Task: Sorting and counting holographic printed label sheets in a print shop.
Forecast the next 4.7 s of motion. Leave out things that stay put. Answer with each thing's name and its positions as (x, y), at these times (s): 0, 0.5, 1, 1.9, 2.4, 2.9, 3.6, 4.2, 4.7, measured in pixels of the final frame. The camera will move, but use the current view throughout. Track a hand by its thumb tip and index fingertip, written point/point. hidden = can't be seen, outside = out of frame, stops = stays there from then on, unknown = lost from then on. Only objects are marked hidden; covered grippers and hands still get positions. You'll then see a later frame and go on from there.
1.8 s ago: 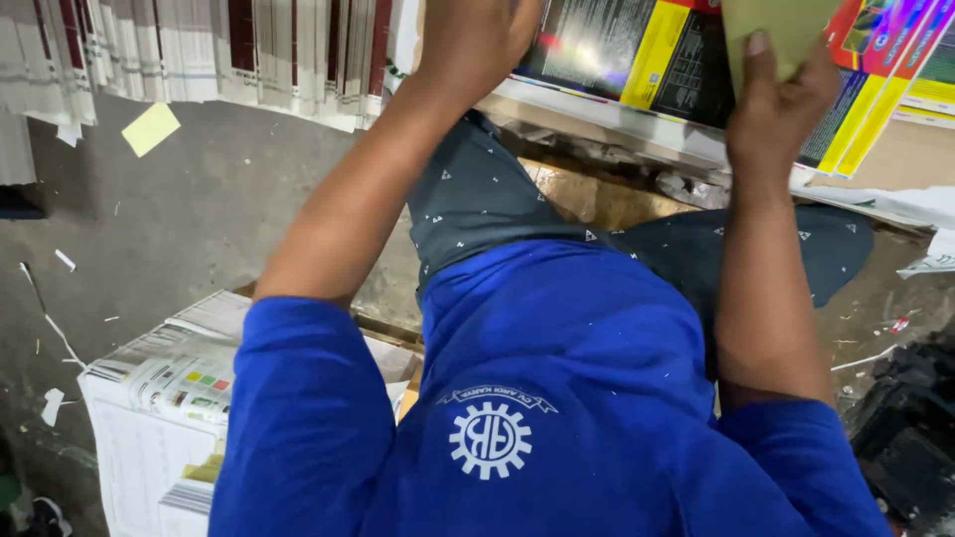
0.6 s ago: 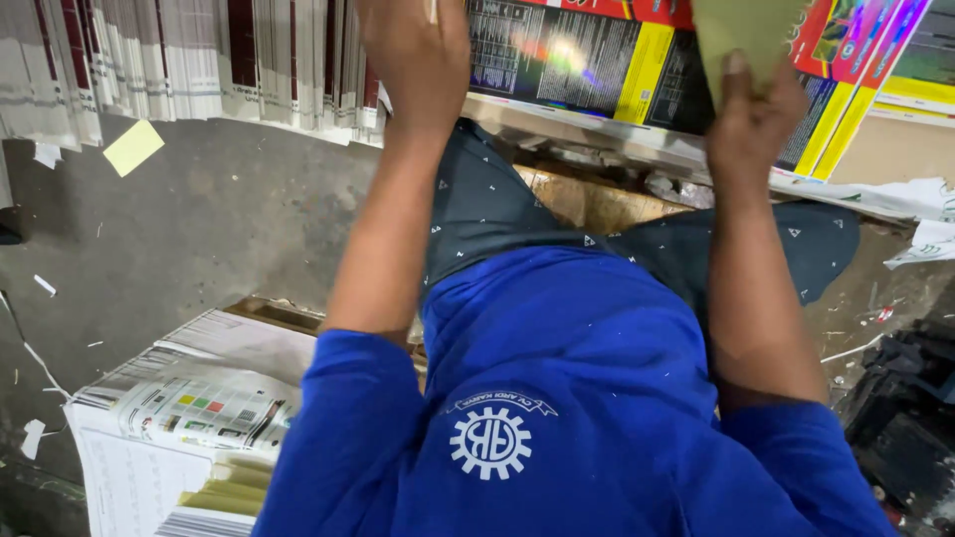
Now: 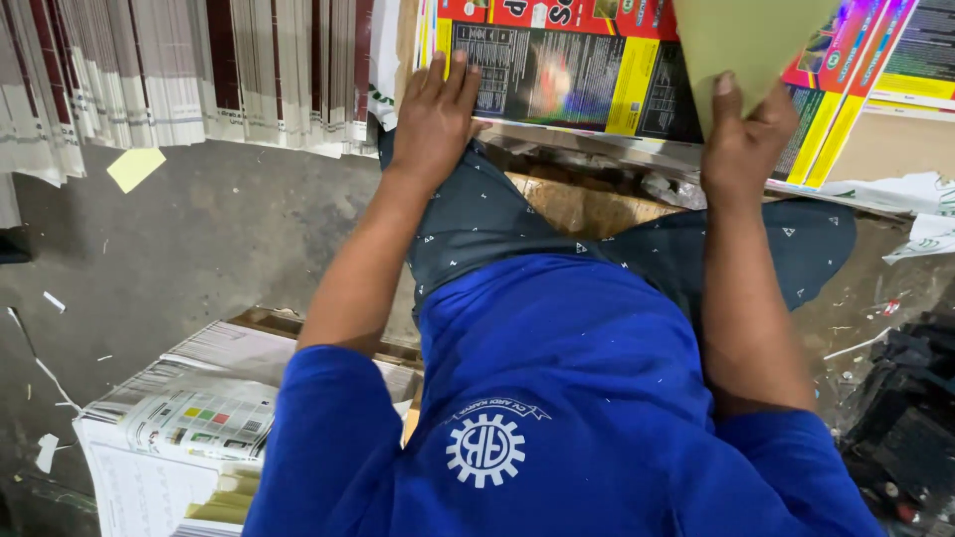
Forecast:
bunch of holographic label sheets: (754, 37) (667, 53) (693, 47) (765, 44) (659, 46) (755, 42) (677, 50) (751, 48) (778, 48)
left hand: (479, 124)/(473, 69) (486, 106)/(483, 85) unknown
right hand: (729, 73)/(731, 65) (617, 133)/(610, 88) (669, 92)/(666, 63) (754, 69)/(768, 47) (644, 116)/(648, 85) (728, 66)/(735, 56) (667, 108)/(660, 80) (723, 77)/(730, 65) (765, 76)/(786, 54)

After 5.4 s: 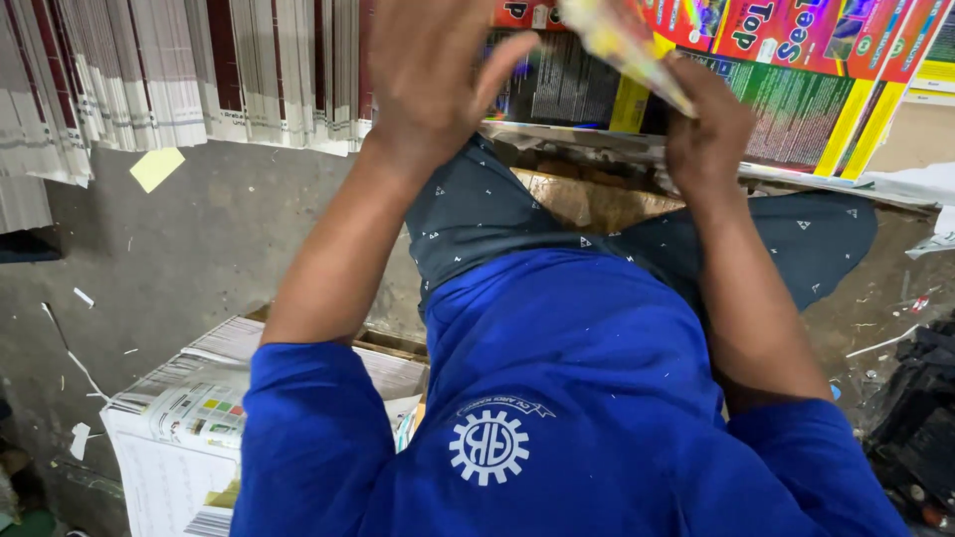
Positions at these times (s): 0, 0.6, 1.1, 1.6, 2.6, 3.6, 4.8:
bunch of holographic label sheets: (709, 33) (756, 41) (678, 41) (799, 31) (773, 32) (816, 38) (773, 25)
left hand: (514, 36)/outside (473, 106)/(473, 99) (498, 71)/(492, 57) (470, 124)/(472, 80) outside/(424, 24) (465, 95)/(476, 37) unknown
right hand: (680, 102)/(673, 68) (731, 87)/(738, 74) (637, 117)/(638, 76) (772, 58)/(790, 40) (734, 72)/(770, 47) (814, 66)/(843, 40) (732, 45)/(770, 11)

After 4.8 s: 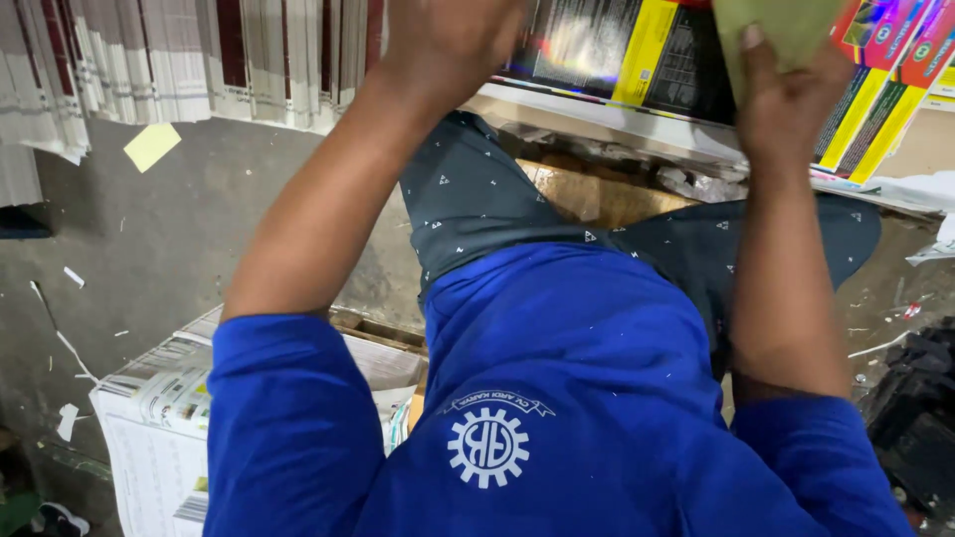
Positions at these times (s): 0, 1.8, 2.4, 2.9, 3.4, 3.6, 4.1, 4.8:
bunch of holographic label sheets: (791, 22) (826, 30) (845, 37) outside outside outside outside (704, 7)
right hand: (748, 42)/(788, 8) (789, 34)/(834, 3) (837, 32)/(898, 7) (636, 117)/(643, 70) (658, 122)/(634, 99) (670, 93)/(657, 77) (650, 108)/(629, 70) (641, 115)/(623, 79)

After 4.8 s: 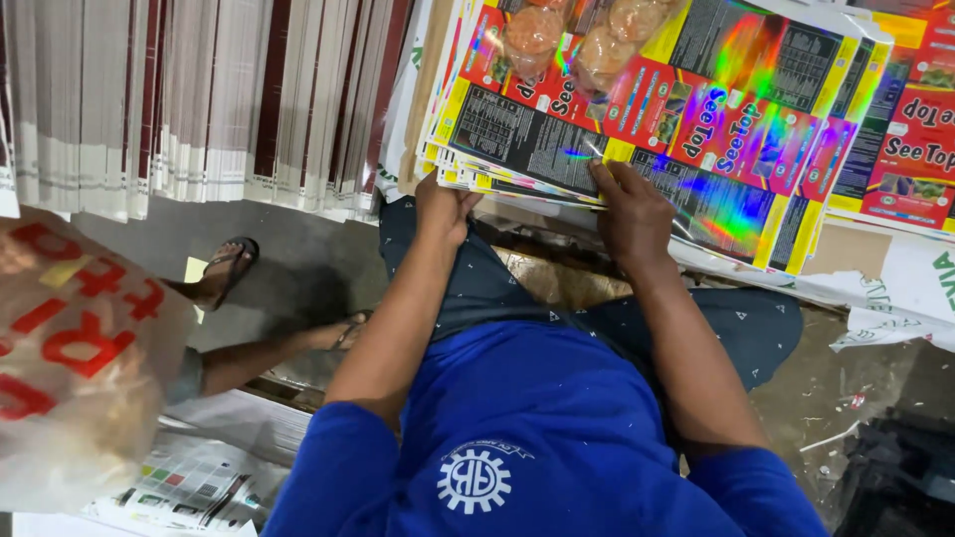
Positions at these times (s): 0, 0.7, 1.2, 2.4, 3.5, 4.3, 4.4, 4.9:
bunch of holographic label sheets: (657, 112) (554, 95) (665, 184) (621, 115) (655, 99) (662, 105) (665, 107) (672, 111)
blue can of biscuits: hidden hidden (564, 71) (564, 71) (564, 71) (588, 72) (581, 65) (607, 58)
left hand: (454, 160)/(464, 157) (467, 179)/(471, 185) (504, 133)/(486, 139) (507, 166)/(508, 163) (510, 186)/(499, 181) (602, 120)/(557, 22) (595, 111)/(545, 17) (599, 87)/outside
right hand: (609, 191)/(594, 163) (636, 190)/(627, 173) (617, 196)/(594, 171) (639, 203)/(626, 180) (603, 199)/(588, 153) (604, 195)/(592, 161) (600, 194)/(589, 161) (599, 202)/(595, 166)

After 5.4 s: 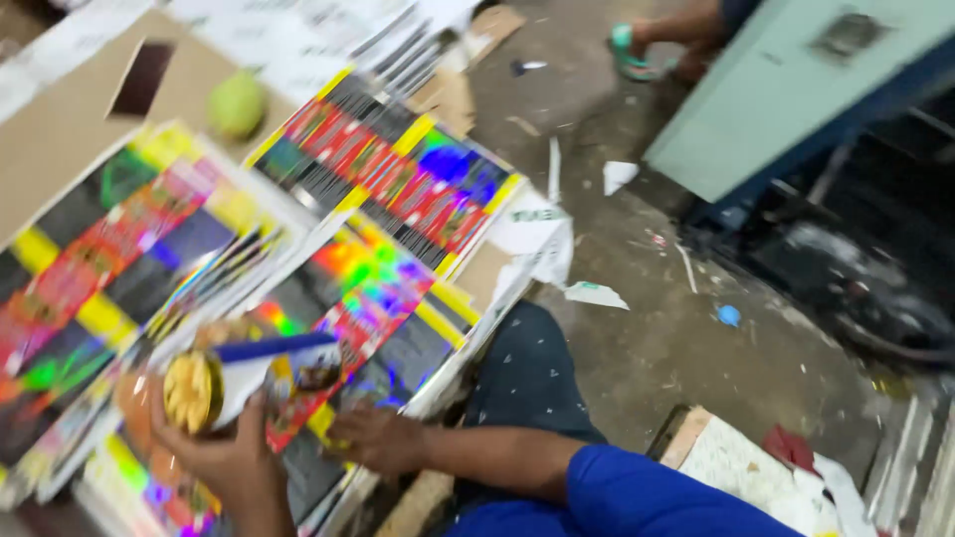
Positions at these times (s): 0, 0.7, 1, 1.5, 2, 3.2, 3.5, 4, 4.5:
bunch of holographic label sheets: (306, 373) (324, 318) (330, 311) (313, 351) (311, 324) (301, 326) (319, 305) (324, 284) (304, 313)
blue can of biscuits: (251, 382) (304, 347) (455, 220) (499, 224) (532, 166) stops
clear packets of round snacks: (172, 380) (172, 380) (172, 380) (172, 380) (172, 380) (175, 342) (219, 227) (470, 103) (457, 151)
left hand: (264, 396)/(161, 380) (309, 357)/(227, 350) (471, 235)/(409, 197) (533, 240)/(491, 197) (492, 279)/(450, 232) (233, 358)/(173, 360) (267, 264)/(243, 256) (503, 135)/(462, 126) (438, 250)/(404, 218)
right hand: (361, 463)/(327, 454) (382, 397)/(347, 388) (374, 397)/(355, 380) (383, 379)/(359, 355) (372, 405)/(346, 381) (369, 390)/(331, 381) (373, 380)/(341, 370) (375, 377)/(351, 351) (366, 415)/(342, 391)

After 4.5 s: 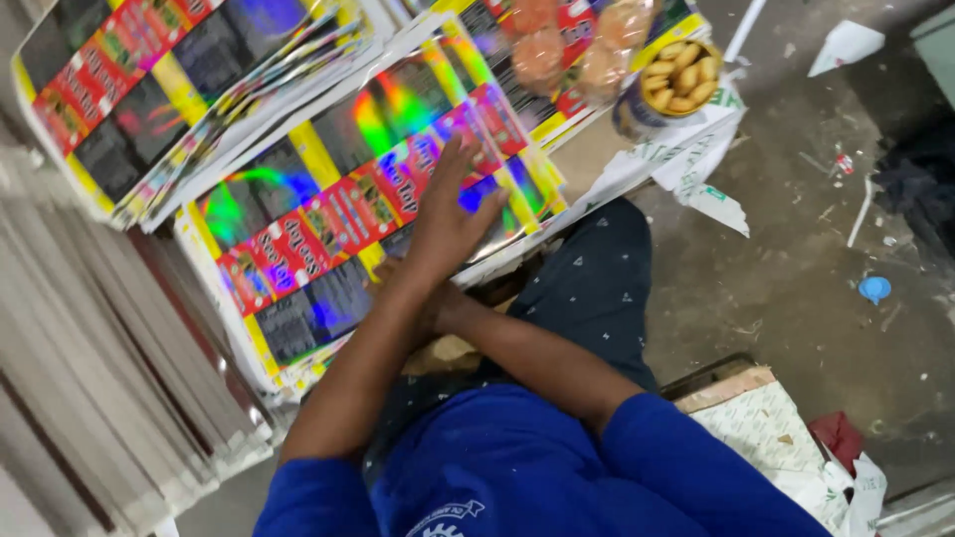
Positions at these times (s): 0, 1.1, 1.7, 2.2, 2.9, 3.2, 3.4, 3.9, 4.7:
bunch of holographic label sheets: (366, 209) (364, 232) (380, 240) (317, 268) (316, 260) (337, 259) (372, 298) (384, 285) (386, 291)
left hand: (503, 195)/(475, 147) (290, 380)/(244, 385) (317, 371)/(282, 347) (307, 368)/(261, 359) (253, 316)/(220, 317) (174, 387)/(227, 339) (277, 371)/(281, 350) (282, 368)/(276, 345) (286, 365)/(290, 353)
right hand: (400, 324)/(385, 295) (371, 251)/(362, 242) (367, 276)/(355, 268) (368, 296)/(321, 297) (362, 300)/(352, 281) (394, 324)/(361, 315) (422, 376)/(385, 362) (534, 212)/(542, 217) (526, 263)/(529, 249)

